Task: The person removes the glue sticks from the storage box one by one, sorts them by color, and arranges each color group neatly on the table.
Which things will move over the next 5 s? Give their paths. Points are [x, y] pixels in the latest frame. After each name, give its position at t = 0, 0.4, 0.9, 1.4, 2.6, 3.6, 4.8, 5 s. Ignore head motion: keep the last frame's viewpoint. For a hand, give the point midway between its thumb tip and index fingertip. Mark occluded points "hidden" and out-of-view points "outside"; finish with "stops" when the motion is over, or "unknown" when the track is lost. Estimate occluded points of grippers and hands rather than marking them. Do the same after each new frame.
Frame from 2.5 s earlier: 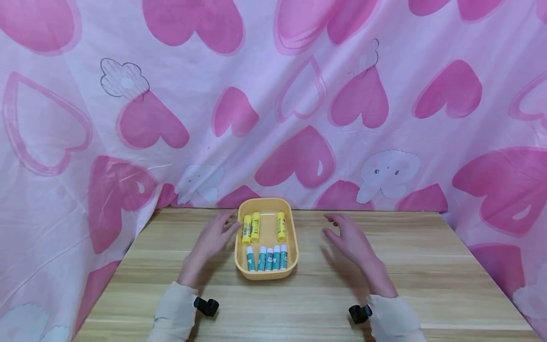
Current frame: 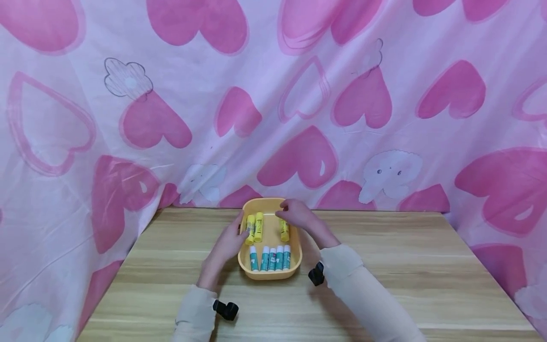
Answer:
yellow glue stick: [259, 226] [259, 226] [259, 226] [258, 227] [258, 228] [269, 220] [283, 217] [287, 217]
right hand: [279, 211] [268, 213] [261, 216] [258, 224] [256, 227] [264, 215] [278, 212] [281, 212]

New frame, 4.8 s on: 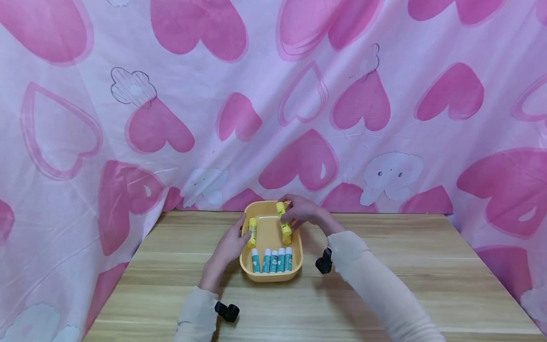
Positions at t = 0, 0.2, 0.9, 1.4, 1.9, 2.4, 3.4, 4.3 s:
yellow glue stick: [284, 219] [287, 219] [300, 216] [308, 218] [311, 223] [314, 229] stops
right hand: [278, 214] [282, 214] [295, 211] [303, 213] [307, 218] [309, 224] [310, 225] [313, 216]

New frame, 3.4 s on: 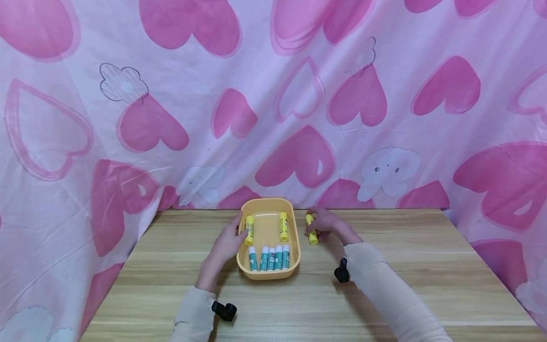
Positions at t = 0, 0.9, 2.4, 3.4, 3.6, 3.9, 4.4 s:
right hand: [307, 223] [310, 213] [289, 205] [272, 213] [270, 214] stops

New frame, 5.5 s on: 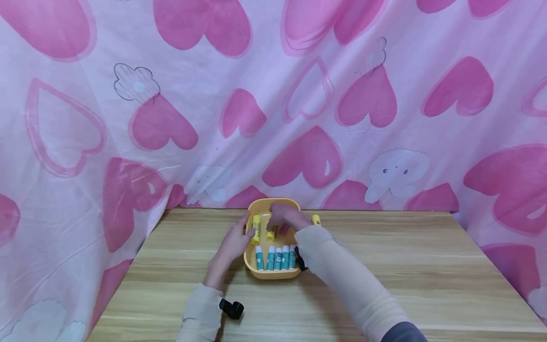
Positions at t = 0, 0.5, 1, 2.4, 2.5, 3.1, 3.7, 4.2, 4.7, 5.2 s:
yellow glue stick: [272, 229] [268, 229] [268, 226] [278, 208] [281, 207] [295, 205] [305, 205] [319, 209] [330, 216] [335, 222]
right hand: [268, 225] [263, 225] [263, 221] [273, 201] [275, 200] [291, 197] [302, 197] [318, 202] [329, 209] [335, 216]

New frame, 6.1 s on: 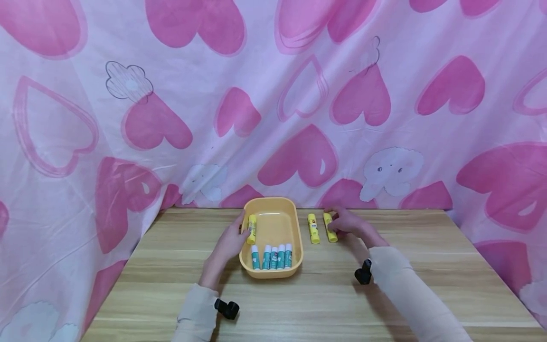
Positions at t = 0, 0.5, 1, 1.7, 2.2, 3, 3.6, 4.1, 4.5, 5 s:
right hand: [328, 221] [327, 222] [331, 218] [329, 215] [320, 211] [298, 206] [281, 207] [270, 208] [263, 209] [257, 213]

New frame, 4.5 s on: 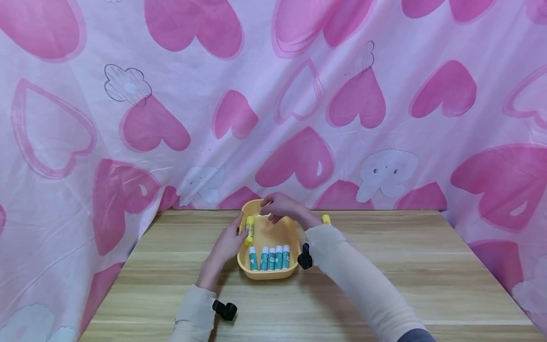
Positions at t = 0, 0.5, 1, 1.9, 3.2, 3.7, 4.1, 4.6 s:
yellow glue stick: [250, 231] [250, 231] [250, 231] [250, 231] [250, 231] [256, 226] [262, 221] [273, 215]
right hand: [260, 211] [255, 214] [251, 217] [249, 228] [246, 230] [252, 219] [256, 215] [268, 207]

